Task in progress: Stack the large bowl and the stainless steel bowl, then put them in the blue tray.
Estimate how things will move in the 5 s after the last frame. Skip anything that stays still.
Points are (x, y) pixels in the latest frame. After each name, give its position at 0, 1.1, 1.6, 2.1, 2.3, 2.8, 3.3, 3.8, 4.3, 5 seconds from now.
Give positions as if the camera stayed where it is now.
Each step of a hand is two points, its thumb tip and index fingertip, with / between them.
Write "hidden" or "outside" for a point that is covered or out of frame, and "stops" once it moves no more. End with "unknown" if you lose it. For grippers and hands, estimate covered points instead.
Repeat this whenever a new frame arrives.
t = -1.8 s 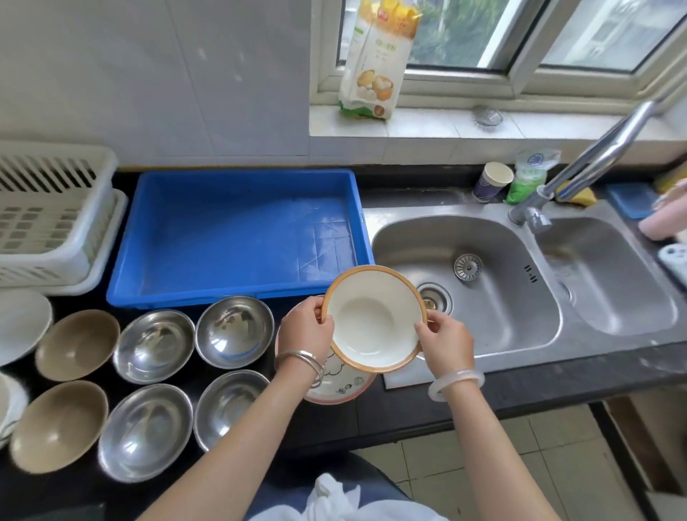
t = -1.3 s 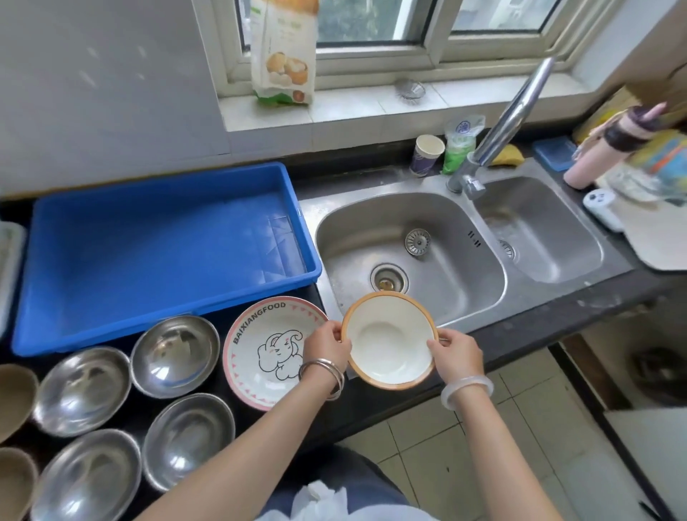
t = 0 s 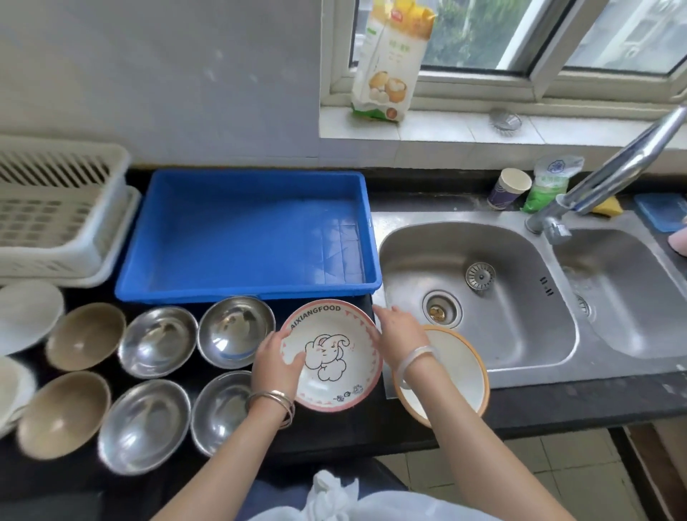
white bowl with orange rim: (451, 374) (451, 374) (451, 374) (451, 374) (451, 374) (451, 374) (451, 374) (451, 374) (451, 374) (402, 337)
pink-rimmed elephant bowl: (328, 354) (257, 264) (201, 228) (195, 229) (195, 229) (185, 208) (186, 204) (191, 222) stops
left hand: (302, 352)/(290, 329) (213, 280)/(214, 268) (170, 249)/(182, 239) (170, 253)/(177, 239) (180, 261)/(181, 248) (173, 239)/(179, 238) (174, 237)/(179, 233) (213, 245)/(216, 240) (389, 325)/(385, 312) (365, 316)/(369, 308)
right hand: (370, 322)/(373, 316) (317, 250)/(310, 237) (261, 233)/(265, 224) (252, 239)/(257, 233) (246, 246)/(254, 240) (232, 227)/(243, 223) (233, 220)/(238, 217) (264, 225)/(258, 231) (440, 330)/(444, 315) (441, 331)/(437, 315)

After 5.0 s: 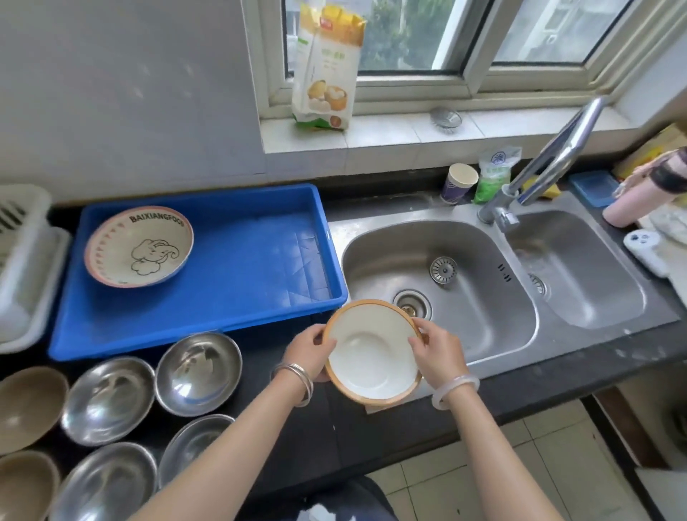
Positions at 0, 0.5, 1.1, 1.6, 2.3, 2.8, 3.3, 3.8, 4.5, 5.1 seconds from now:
white bowl with orange rim: (372, 352) (229, 277) (143, 233) (139, 238) stops
stainless steel bowl: (199, 373) (199, 373) (199, 373) (199, 373) (199, 373) (201, 372) (226, 367) (251, 367) (242, 385) (230, 300)
stainless steel bowl: (193, 449) (193, 449) (193, 449) (193, 449) (193, 449) (193, 449) (217, 461) (227, 380) (237, 375) (226, 291)
left hand: (333, 335)/(336, 326) (171, 289)/(171, 281) (102, 251)/(102, 244) (101, 257)/(97, 246) (114, 292)/(108, 287) (174, 426)/(168, 417) (183, 432)/(197, 419) (186, 384)/(190, 372) (204, 391)/(202, 380) (184, 297)/(182, 291)
right hand: (411, 337)/(405, 321) (269, 256)/(261, 253) (186, 222)/(172, 227) (185, 224)/(175, 227) (180, 236)/(180, 235) (236, 355)/(239, 350) (262, 361)/(257, 354) (270, 365)/(265, 362) (268, 352)/(262, 356) (263, 283)/(256, 291)

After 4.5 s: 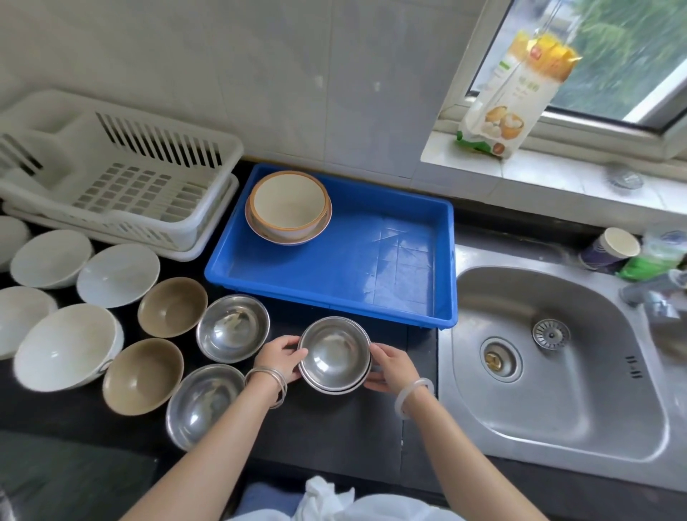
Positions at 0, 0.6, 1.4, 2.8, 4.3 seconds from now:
stainless steel bowl: (335, 363) (357, 285) (366, 249) (362, 232) (362, 232)
stainless steel bowl: (334, 352) (356, 276) (367, 240) (360, 213) (360, 213)
stainless steel bowl: (233, 328) (233, 328) (233, 328) (233, 328) (277, 347)
stainless steel bowl: (203, 404) (203, 404) hidden hidden (234, 409)
left hand: (305, 354)/(303, 344) (323, 268)/(323, 262) (342, 243)/(344, 235) (340, 238)/(336, 239) (214, 372)/(223, 372)
right hand: (367, 344)/(359, 346) (387, 280)/(380, 285) (391, 244)/(386, 247) (393, 227)/(386, 229) (308, 349)/(307, 339)

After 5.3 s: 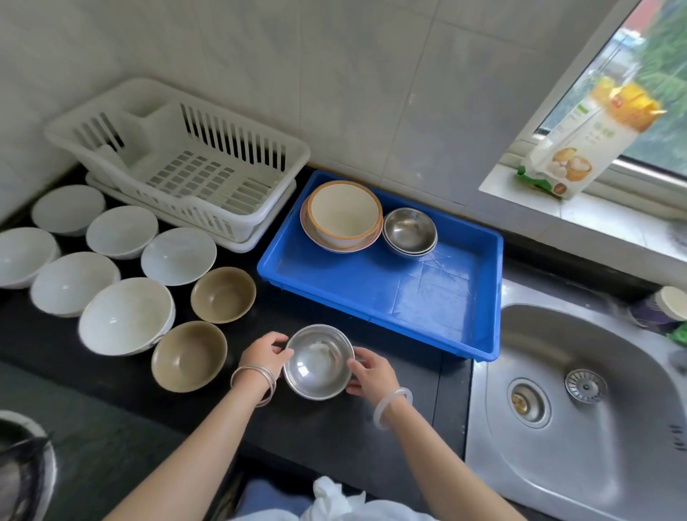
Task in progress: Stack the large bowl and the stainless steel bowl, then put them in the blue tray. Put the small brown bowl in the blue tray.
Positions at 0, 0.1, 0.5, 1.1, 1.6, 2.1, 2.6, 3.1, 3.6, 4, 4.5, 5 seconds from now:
stainless steel bowl: (320, 365) (320, 364) (360, 300) (422, 226) (418, 224) (418, 225) hidden hidden hidden hidden hidden hidden
stainless steel bowl: (319, 361) (319, 361) (358, 299) (418, 228) stops
small brown bowl: (223, 294) (223, 294) (223, 294) (223, 294) (223, 294) (223, 294) (223, 294) (223, 294) (226, 296) (211, 326) (205, 349) (236, 319)
small brown bowl: (189, 357) (189, 357) (189, 357) (189, 357) (189, 357) (189, 357) (189, 357) (189, 357) (199, 355) (201, 363) (217, 353) (246, 325)
left hand: (291, 353)/(290, 345) (291, 354)/(294, 350) (329, 291)/(327, 289) (395, 230)/(398, 220) (396, 229)/(389, 213) (399, 238)/(387, 214) (356, 262)/(357, 257) (207, 362)/(199, 343) (179, 382)/(152, 365) (173, 376)/(165, 357) (176, 369)/(178, 362) (202, 330)/(203, 317)
right hand: (348, 360)/(344, 348) (348, 359)/(344, 347) (390, 299)/(384, 295) (446, 234)/(437, 233) (440, 232)/(431, 230) (434, 238)/(435, 231) (429, 259)/(418, 260) (284, 319)/(279, 314) (251, 300)/(254, 290) (240, 311)/(238, 310) (231, 333)/(235, 322) (261, 316)/(265, 307)

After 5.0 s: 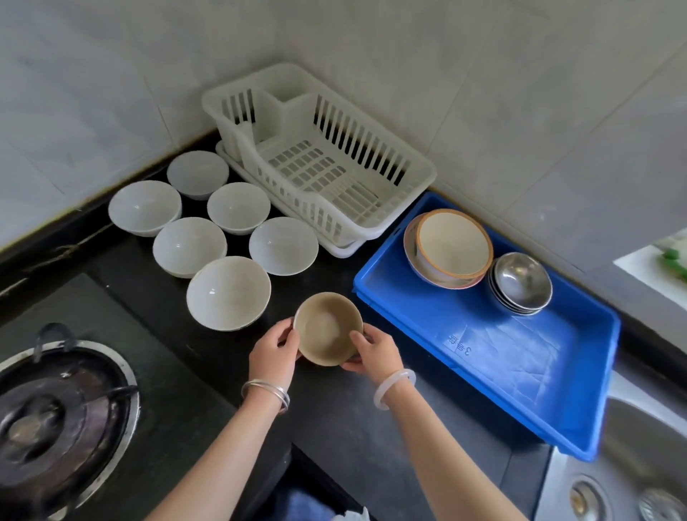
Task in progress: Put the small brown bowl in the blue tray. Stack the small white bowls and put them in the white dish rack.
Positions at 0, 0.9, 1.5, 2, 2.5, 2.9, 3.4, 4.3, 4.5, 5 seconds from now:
small brown bowl: (327, 328) (566, 348) (567, 323) stops
small brown bowl: (327, 332) (553, 351) (556, 326) (558, 324) hidden hidden hidden hidden hidden hidden
white ceramic bowl: (229, 292) (229, 292) (229, 292) (229, 292) (229, 292) (229, 292) (229, 292) (236, 312) (242, 316) (242, 301)
white ceramic bowl: (283, 246) (283, 246) (283, 246) (283, 246) (283, 246) (283, 246) (283, 246) (238, 269) (230, 283) (232, 293)
left hand: (294, 329)/(296, 315) (536, 342)/(536, 335) (544, 330)/(552, 331) (550, 327)/(552, 324) (524, 333)/(519, 328) (381, 333)/(382, 315) (236, 322)/(211, 296) (196, 311)/(188, 300) (200, 308)/(192, 297) (202, 319)/(195, 299)
right hand: (350, 331)/(351, 320) (576, 379)/(573, 377) (568, 351)/(564, 345) (577, 346)/(569, 339) (573, 355)/(563, 348) (445, 323)/(431, 319) (302, 265)/(317, 252) (276, 268)/(270, 272) (265, 275)/(262, 277) (267, 285)/(271, 282)

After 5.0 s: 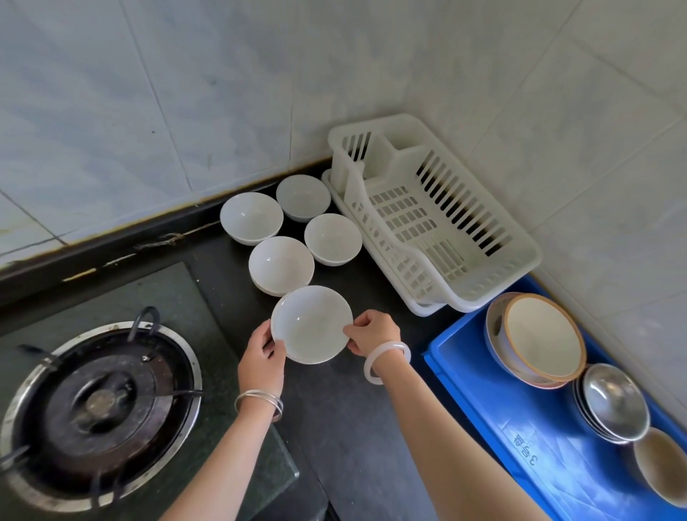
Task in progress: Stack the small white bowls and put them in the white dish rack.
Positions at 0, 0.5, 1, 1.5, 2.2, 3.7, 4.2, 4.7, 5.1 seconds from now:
white ceramic bowl: (311, 331) (317, 328) (406, 214) (414, 206) (409, 206) (409, 197) stops
white ceramic bowl: (311, 324) (318, 321) (412, 191) (419, 184) stops
white ceramic bowl: (281, 265) (281, 265) (281, 265) (281, 265) (281, 265) (281, 265) (282, 268) (282, 284) (286, 284)
white ceramic bowl: (333, 238) (333, 238) (333, 238) (333, 238) (333, 238) (333, 238) (337, 229) (285, 253) (283, 261)
left hand: (278, 343)/(274, 320) (287, 331)/(280, 309) (379, 194)/(375, 182) (392, 188)/(394, 180) (390, 194)/(392, 186) (266, 284)/(247, 260) (262, 283)/(249, 262) (245, 270)/(255, 264) (259, 274)/(255, 265)
right hand: (345, 326)/(350, 324) (346, 331)/(345, 315) (443, 204)/(441, 201) (442, 194)/(439, 197) (439, 192)/(432, 198) (350, 256)/(358, 254) (356, 253)/(351, 245) (315, 257)/(313, 258) (312, 265)/(312, 265)

